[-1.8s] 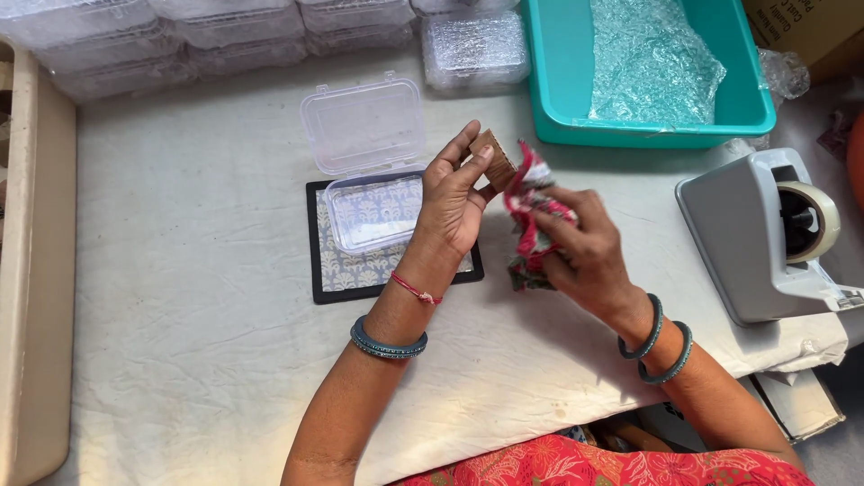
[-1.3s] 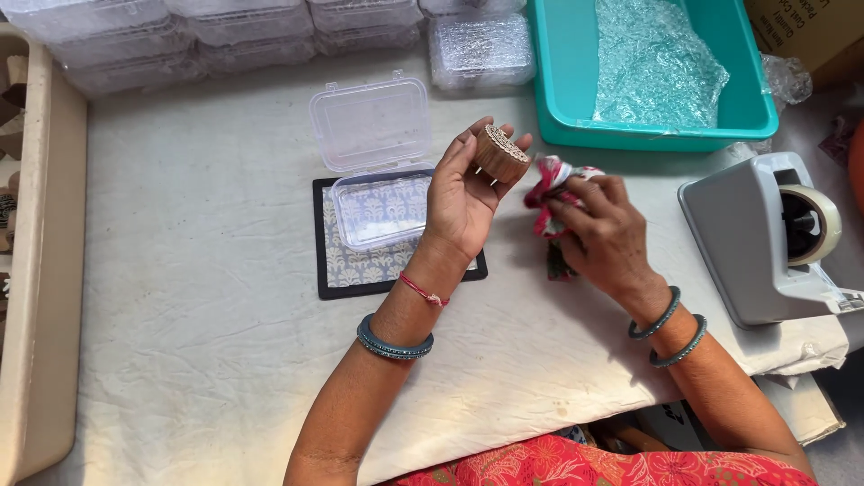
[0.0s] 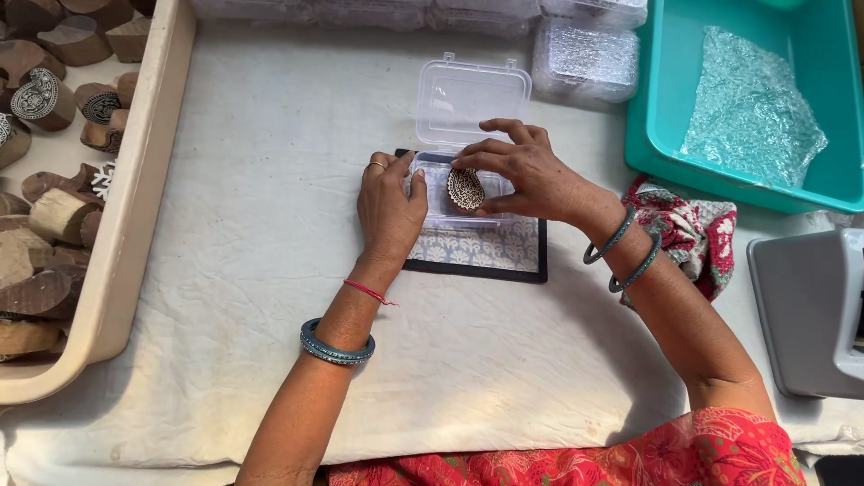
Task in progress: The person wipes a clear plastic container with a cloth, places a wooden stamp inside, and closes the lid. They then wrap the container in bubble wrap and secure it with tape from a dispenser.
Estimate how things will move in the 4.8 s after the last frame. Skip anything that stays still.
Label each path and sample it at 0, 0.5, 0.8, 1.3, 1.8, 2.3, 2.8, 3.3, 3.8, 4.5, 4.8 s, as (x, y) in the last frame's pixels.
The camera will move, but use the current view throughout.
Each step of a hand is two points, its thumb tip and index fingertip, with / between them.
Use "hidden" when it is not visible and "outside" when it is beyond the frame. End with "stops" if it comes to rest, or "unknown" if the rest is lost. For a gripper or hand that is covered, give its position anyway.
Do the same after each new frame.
left hand: (422, 175)/(412, 156) (421, 174)/(412, 157) (422, 172)/(414, 156) (393, 149)/(404, 141) (408, 171)/(414, 142) (418, 181)/(421, 150) (456, 207)/(420, 143) (452, 229)/(426, 146) (448, 240)/(427, 148) (451, 232)/(425, 149) (446, 232)/(426, 150)
right hand: (478, 220)/(455, 167) (469, 221)/(458, 172) (484, 187)/(483, 146) (557, 139)/(538, 127) (509, 203)/(499, 186) (512, 195)/(499, 167) (494, 209)/(498, 145) (499, 216)/(497, 146) (495, 226)/(497, 149) (492, 223)/(498, 156) (488, 224)/(495, 158)

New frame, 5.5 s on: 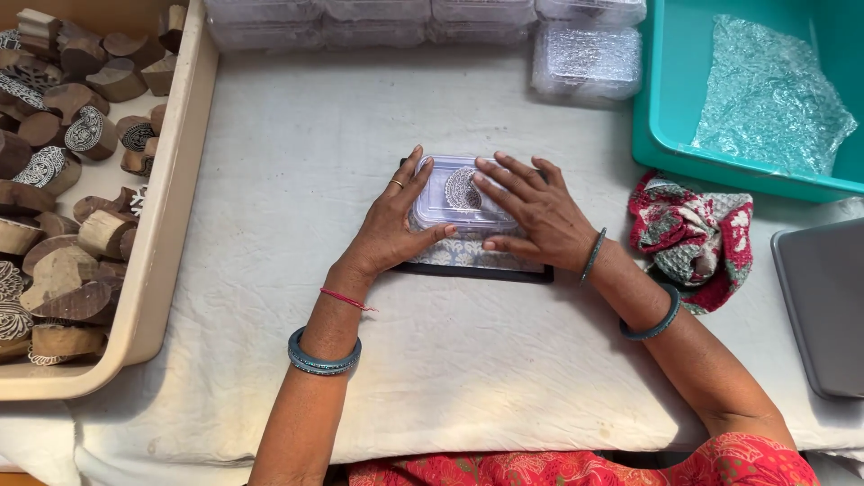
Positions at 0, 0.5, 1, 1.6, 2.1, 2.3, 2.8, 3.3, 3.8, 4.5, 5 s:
flat bubble wrap sheet: (769, 97) (769, 97) (769, 97) (769, 97) (769, 97) (752, 88) (845, 14) (501, 107) (404, 121) (468, 172) (458, 203)
left hand: (457, 238)/(432, 160) (457, 235)/(426, 155) (455, 236)/(424, 153) (449, 229)/(426, 155) (440, 209)/(427, 162) (441, 210)/(427, 163) (444, 214)/(431, 165) (485, 190)/(485, 134) (368, 107)/(382, 98) (351, 212)/(370, 204) (388, 216)/(395, 185)
right hand: (480, 251)/(476, 177) (506, 204)/(522, 145) (495, 212)/(525, 162) (501, 241)/(518, 171) (798, 105)/(802, 78) (801, 127)/(792, 103) outside (549, 166)/(539, 125) (441, 208)/(467, 120) (574, 207)/(560, 198) (519, 220)/(516, 184)

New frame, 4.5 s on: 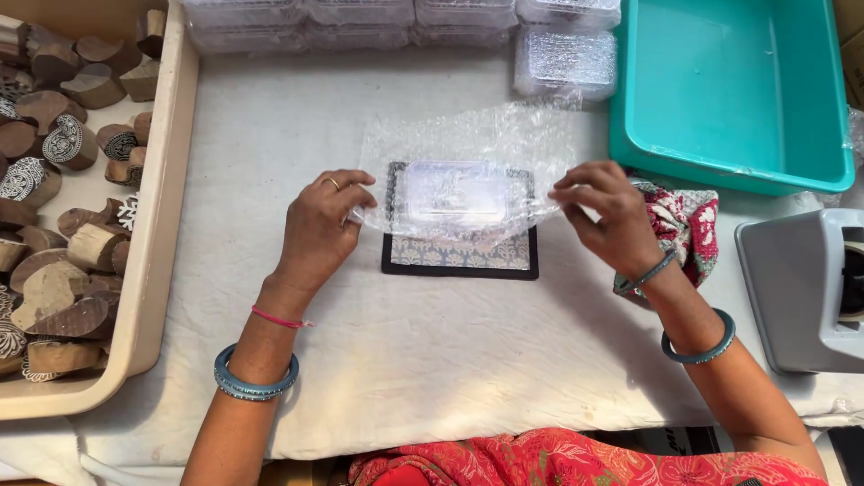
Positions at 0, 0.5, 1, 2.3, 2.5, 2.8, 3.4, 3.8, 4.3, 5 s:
clear plastic hinged container: (455, 196) (455, 196) (459, 197) (468, 200) (455, 202) (457, 198) (456, 207) (457, 206) (451, 207) (462, 212)
flat bubble wrap sheet: (466, 169) (455, 200) (459, 202) (461, 197) (454, 198) (456, 202) (460, 226) (464, 215) (451, 220) (453, 220)
left hand: (347, 210)/(367, 202) (386, 215)/(392, 183) (440, 253)/(436, 155) (437, 252)/(407, 160) (444, 260)/(426, 152) (435, 255)/(423, 152) (421, 162)/(409, 191) (435, 204)/(421, 165) (375, 177)/(376, 181) (439, 206)/(459, 187)
right hand: (568, 202)/(555, 193) (516, 216)/(512, 180) (481, 251)/(483, 154) (487, 219)/(491, 147) (468, 244)/(467, 155) (480, 251)/(484, 154) (510, 175)/(497, 195) (496, 177)/(501, 162) (487, 199)/(487, 160) (489, 206)/(483, 185)

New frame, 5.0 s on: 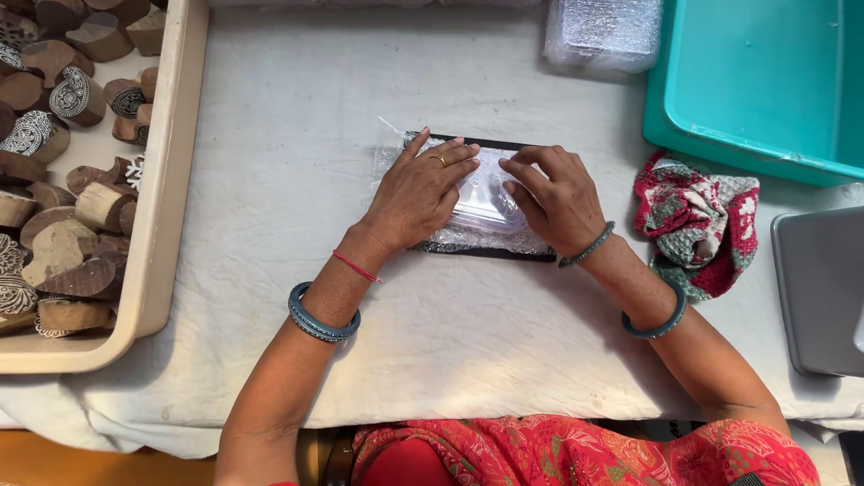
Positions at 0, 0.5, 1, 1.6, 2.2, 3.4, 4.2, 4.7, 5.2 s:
clear plastic hinged container: (479, 192) (479, 188) (475, 189) (472, 189) (484, 178) stops
flat bubble wrap sheet: (468, 200) (472, 189) (470, 192) (458, 193) (419, 236) outside stops
left hand: (454, 184)/(477, 164) (485, 231)/(471, 165) (461, 265)/(455, 159) (395, 239)/(417, 194) (311, 220)/(329, 209) (499, 209)/(491, 159) (492, 219)/(485, 168) (492, 218)/(488, 164) (496, 215)/(491, 161)
right hand: (508, 186)/(502, 164) (480, 224)/(492, 217) (513, 196)/(521, 180) (483, 244)/(484, 160) (534, 152)/(524, 176) outside unknown

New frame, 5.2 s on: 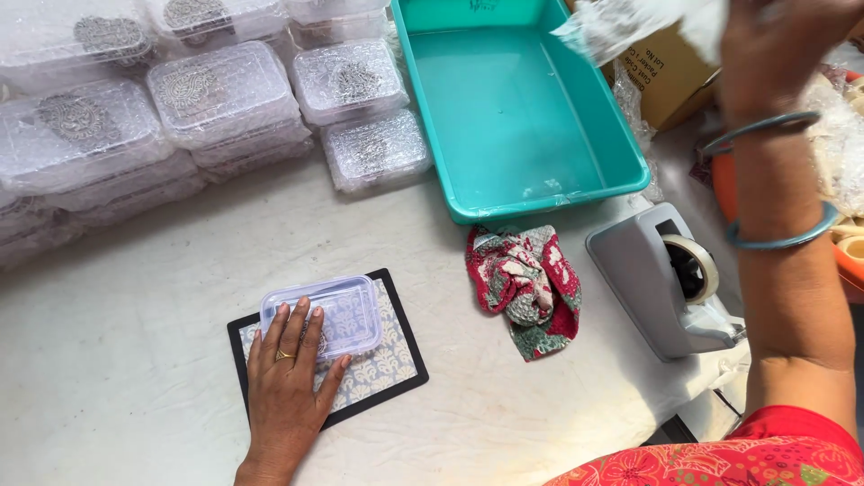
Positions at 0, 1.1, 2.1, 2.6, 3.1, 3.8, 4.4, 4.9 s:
crumpled bubble wrap sheet: hidden (516, 120) (541, 135) (541, 135) (511, 159) (438, 176) (372, 128) (206, 262)
bunch of bubble wrap pieces: hidden (495, 102) (555, 122) (613, 85) (578, 133) (559, 83) (545, 128) (522, 131)
left hand: (347, 362)/(319, 313) (346, 364)/(316, 316) (342, 363)/(311, 316) (358, 344)/(321, 298) (479, 165)/(468, 133) (396, 186)/(404, 156) (335, 163)/(332, 141) (179, 324)/(177, 297)

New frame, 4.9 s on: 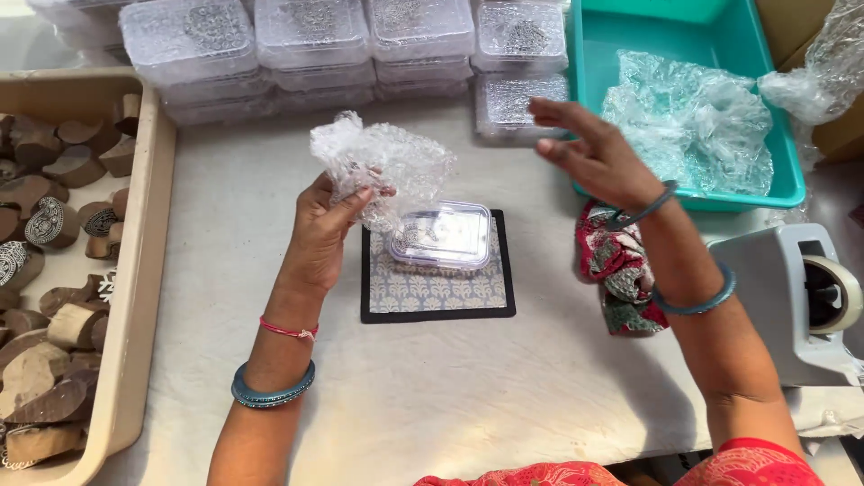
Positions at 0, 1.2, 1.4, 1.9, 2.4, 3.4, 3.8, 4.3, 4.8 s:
crumpled bubble wrap sheet: (382, 165) (415, 234) (403, 252) (407, 260) (414, 266) (410, 279) (399, 222) (408, 265) (441, 231)
left hand: (367, 192)/(371, 172) (324, 235)/(348, 217) (364, 252)/(350, 212) (390, 257)/(359, 208) (378, 272)/(358, 209) (388, 282)/(397, 274) (339, 248)/(347, 242) (367, 262)/(367, 244) (336, 255)/(334, 239)
right hand: (539, 147)/(533, 105) (449, 270)/(431, 267) (426, 324)/(404, 306) (399, 252)/(406, 222) (457, 188)/(465, 189) (431, 197)/(431, 198) (512, 165)/(516, 151) (437, 202)/(430, 193) (516, 180)/(518, 178)

